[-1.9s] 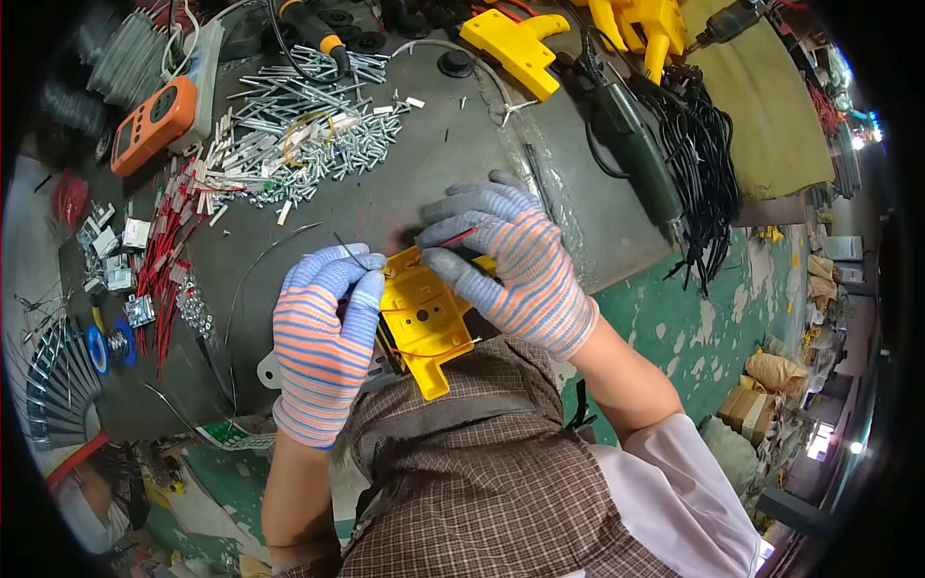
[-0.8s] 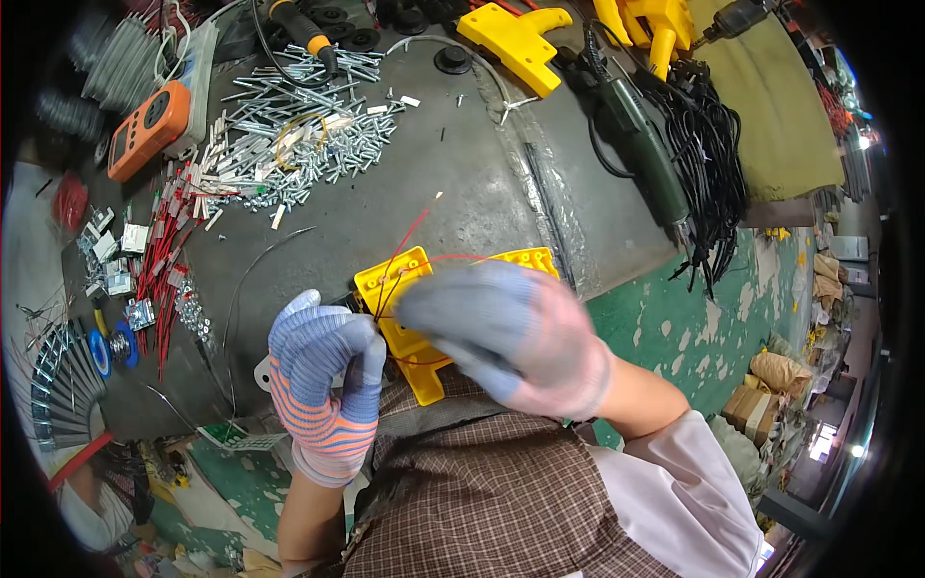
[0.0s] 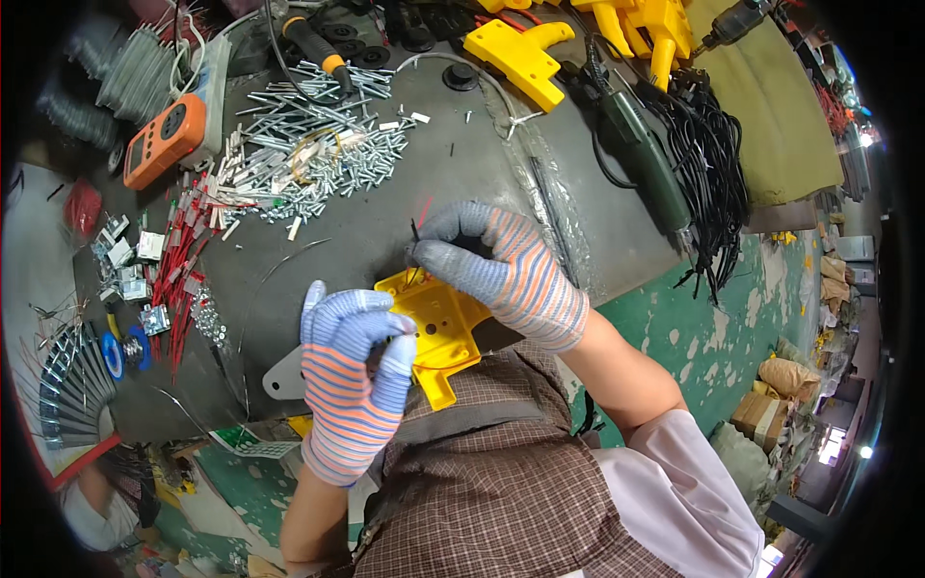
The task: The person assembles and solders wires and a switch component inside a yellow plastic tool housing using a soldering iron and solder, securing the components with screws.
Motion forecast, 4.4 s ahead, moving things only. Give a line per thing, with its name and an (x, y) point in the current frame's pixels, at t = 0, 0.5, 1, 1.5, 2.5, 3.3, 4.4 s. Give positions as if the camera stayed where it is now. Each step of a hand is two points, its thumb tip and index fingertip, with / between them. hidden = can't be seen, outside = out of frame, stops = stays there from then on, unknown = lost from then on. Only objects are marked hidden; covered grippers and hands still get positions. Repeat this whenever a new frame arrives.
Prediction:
yellow housing half with metal plate: (434, 325) (418, 347) (421, 349) (420, 352) (441, 327) stops
thin red and black lead wires: (413, 260) (385, 288) (387, 290) (392, 286) (427, 276) (424, 279) (428, 287)
left hand: (405, 339)/(399, 332) (374, 305)/(364, 293) (375, 306)/(367, 295) (384, 301)/(374, 293) (422, 303)/(409, 295) (413, 294)/(403, 294) (421, 318)/(405, 297)
right hand: (423, 257)/(416, 250) (396, 312)/(400, 303) (396, 313)/(399, 304) (401, 319)/(401, 299) (462, 284)/(458, 267) (453, 300)/(441, 274) (448, 283)/(429, 254)

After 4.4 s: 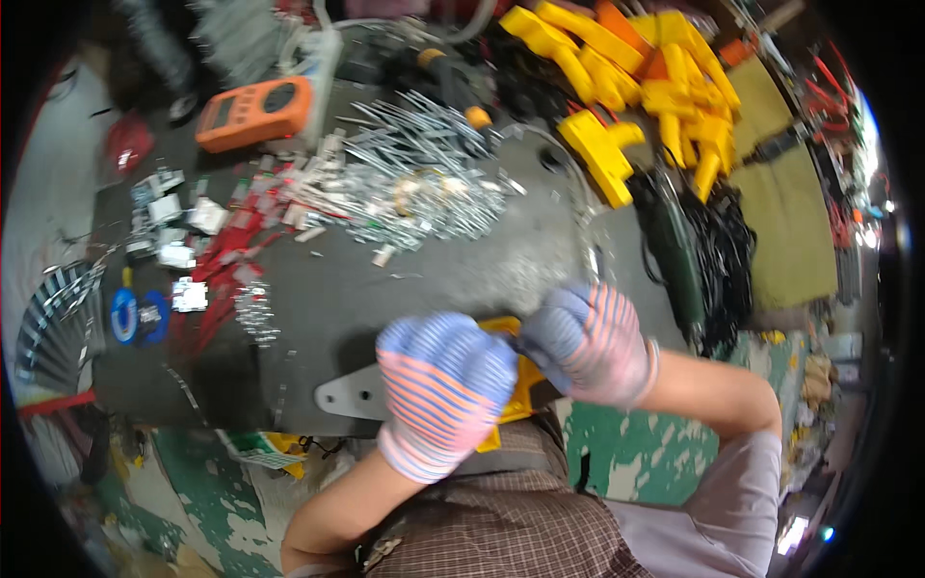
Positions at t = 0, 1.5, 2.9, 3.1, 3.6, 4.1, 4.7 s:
yellow housing half with metal plate: (517, 379) (473, 379) stops
thin red and black lead wires: (516, 342) (479, 336) (469, 335) (470, 336) (463, 346) (457, 354) (462, 344)
short white insulating sleeve: hidden hidden (483, 330) (484, 330) (466, 346) hidden hidden
left hand: (502, 367)/(498, 347) (466, 361)/(456, 348) (460, 355)/(449, 345) (460, 353)/(451, 344) (464, 359)/(438, 350) (449, 368)/(433, 362) (458, 360)/(441, 355)
right hand: (530, 341)/(525, 315) (446, 263)/(425, 229) (495, 339)/(495, 323) (495, 344)/(492, 326) (485, 351)/(474, 338) (476, 361)/(468, 350) (482, 348)/(478, 329)

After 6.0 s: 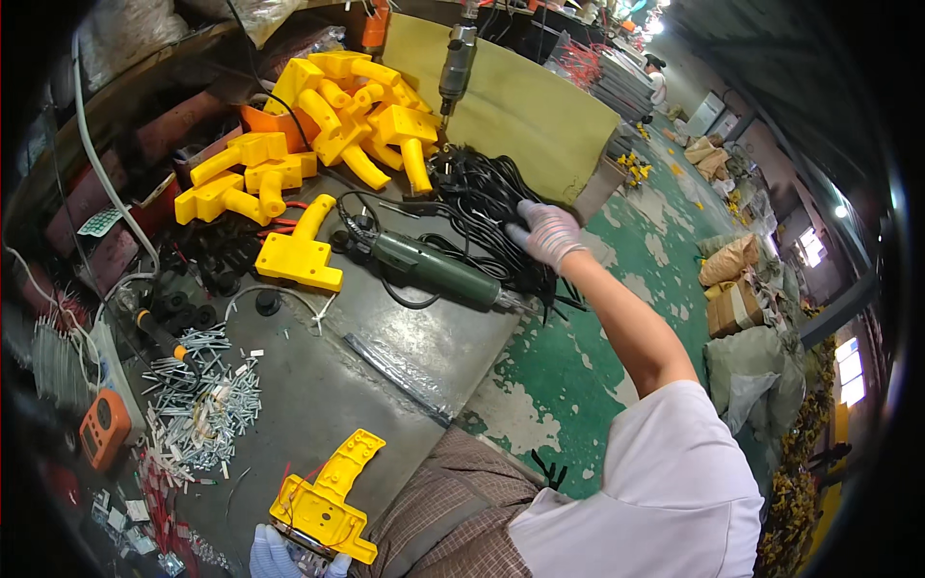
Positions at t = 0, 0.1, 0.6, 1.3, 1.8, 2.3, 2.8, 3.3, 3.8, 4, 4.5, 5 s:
yellow housing half with metal plate: (321, 509) (315, 510) (294, 520) stops
black power cord with plug: (517, 220) (538, 187) (493, 98) (424, 342) (363, 406) (368, 412) (368, 413) (337, 423) (349, 400) (351, 392) (360, 377) (358, 384)
white insulating sleeve: hidden hidden hidden hidden hidden hidden hidden hidden hidden hidden (151, 442) (179, 498)
left hand: (344, 553)/(268, 530) (338, 554)/(262, 530) outside/(399, 558) (374, 523)/(398, 504) (393, 529)/(394, 519) (296, 544)/(297, 523) (265, 540)/(247, 503) (307, 552)/(289, 545) (210, 525)/(202, 516) (157, 466)/(151, 464) (152, 456)/(149, 451) (175, 504)/(167, 491)
right hand: (514, 222)/(529, 209) (529, 195)/(542, 186) (471, 57)/(474, 72) (430, 345)/(425, 327) (342, 530)/(329, 526) (336, 519)/(339, 541) (343, 537)/(308, 527) (350, 525)/(313, 483) (326, 486)/(330, 477) (331, 487)/(334, 479) (338, 479)/(339, 472) (339, 481)/(345, 477)

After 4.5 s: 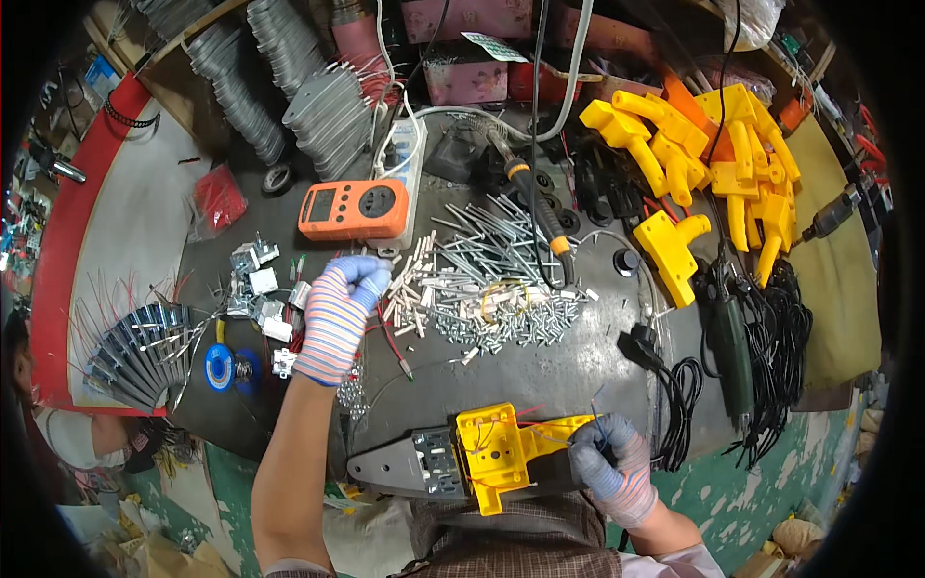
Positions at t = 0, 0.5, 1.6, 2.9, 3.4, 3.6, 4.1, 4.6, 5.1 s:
black power cord with plug: (675, 402) (673, 407) (672, 409) (676, 409) (677, 418) stops
white insulating sleeve: (393, 262) (384, 335) (390, 356) (442, 421) (435, 434) (463, 464) (381, 333) (479, 479) (502, 484)
left hand: (382, 273)/(381, 266) (376, 338)/(374, 318) (373, 355)/(372, 347) (427, 416)/(423, 402) (420, 434)/(410, 423) (459, 475)/(444, 464) (381, 349)/(375, 329) (473, 489)/(452, 475) (488, 491)/(480, 488)
right hand: (573, 453)/(577, 447) (575, 456)/(579, 455) (559, 462)/(562, 458) (563, 474)/(566, 458) (560, 471)/(562, 461) (554, 487)/(556, 474) (558, 479)/(560, 469) (555, 489)/(554, 474) (549, 494)/(551, 481)

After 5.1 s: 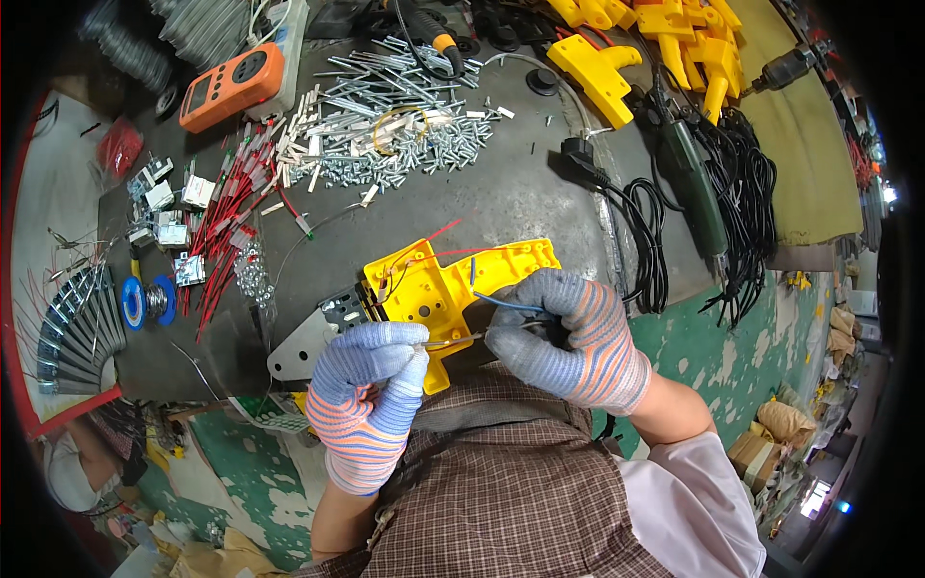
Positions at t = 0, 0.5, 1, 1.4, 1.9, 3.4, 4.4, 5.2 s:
white insulating sleeve: (435, 345) (449, 342) (492, 350) hidden hidden hidden hidden hidden
left hand: (420, 359)/(406, 354) (444, 367)/(437, 357) (433, 358)/(425, 335) (449, 371)/(428, 363) (357, 411)/(347, 403) (426, 317)/(416, 301) (426, 313)/(415, 302) (423, 310)/(411, 303)
right hand: (498, 349)/(498, 333) (490, 349)/(472, 332) (505, 352)/(496, 332) (496, 376)/(482, 352) (468, 352)/(472, 335) (447, 313)/(451, 297) (469, 304)/(459, 290) (472, 298)/(475, 273)

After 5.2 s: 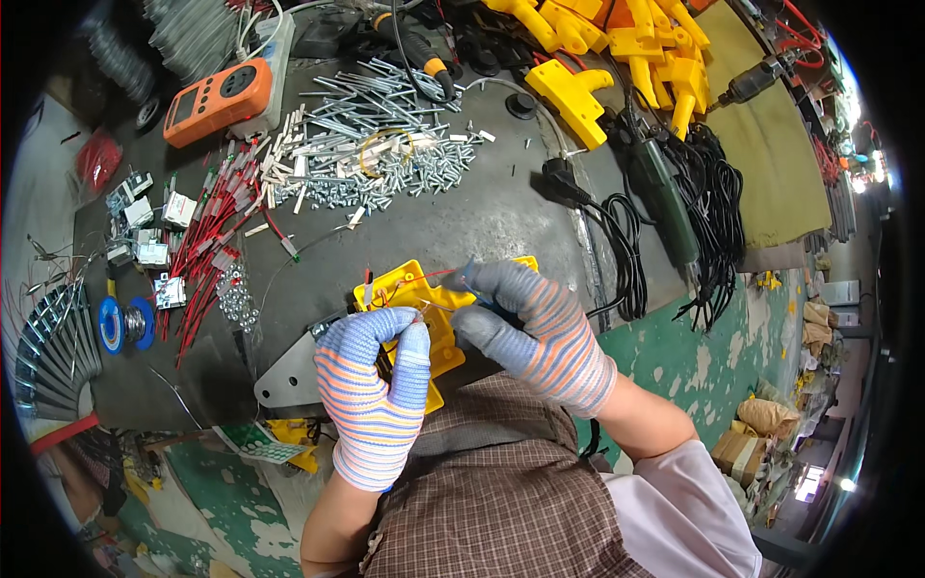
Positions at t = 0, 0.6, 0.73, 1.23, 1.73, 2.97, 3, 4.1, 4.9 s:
left hand: (417, 331)/(405, 325) (423, 332)/(415, 321) (423, 333)/(412, 321) (424, 338)/(416, 318) (427, 343)/(419, 327) (427, 334)/(421, 335) (429, 335)/(421, 334) (424, 338)/(417, 326) (424, 335)/(415, 327)
right hand: (468, 317)/(468, 293) (446, 320)/(443, 325) (445, 330)/(440, 330) (441, 338)/(445, 326) (448, 343)/(454, 329) (458, 332)/(445, 311) (464, 334)/(449, 313) (460, 329)/(442, 317) (453, 332)/(440, 300)

